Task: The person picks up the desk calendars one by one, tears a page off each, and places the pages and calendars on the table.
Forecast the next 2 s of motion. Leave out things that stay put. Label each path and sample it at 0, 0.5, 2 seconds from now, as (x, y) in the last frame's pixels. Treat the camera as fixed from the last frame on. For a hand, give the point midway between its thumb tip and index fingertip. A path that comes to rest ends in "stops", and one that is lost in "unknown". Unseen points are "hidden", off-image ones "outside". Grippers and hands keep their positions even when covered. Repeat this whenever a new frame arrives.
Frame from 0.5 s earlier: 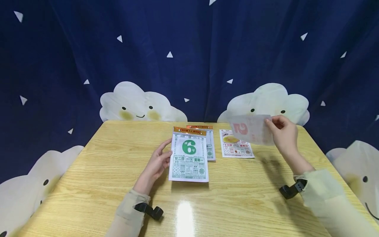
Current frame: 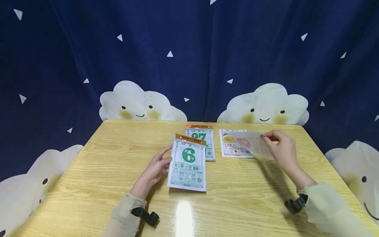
tear-off calendar with green 6: (188, 163) (189, 170) (198, 187)
calendar page with red 5: (252, 144) (243, 156) (243, 178)
left hand: (174, 151) (177, 157) (184, 175)
right hand: (264, 136) (257, 156) (238, 198)

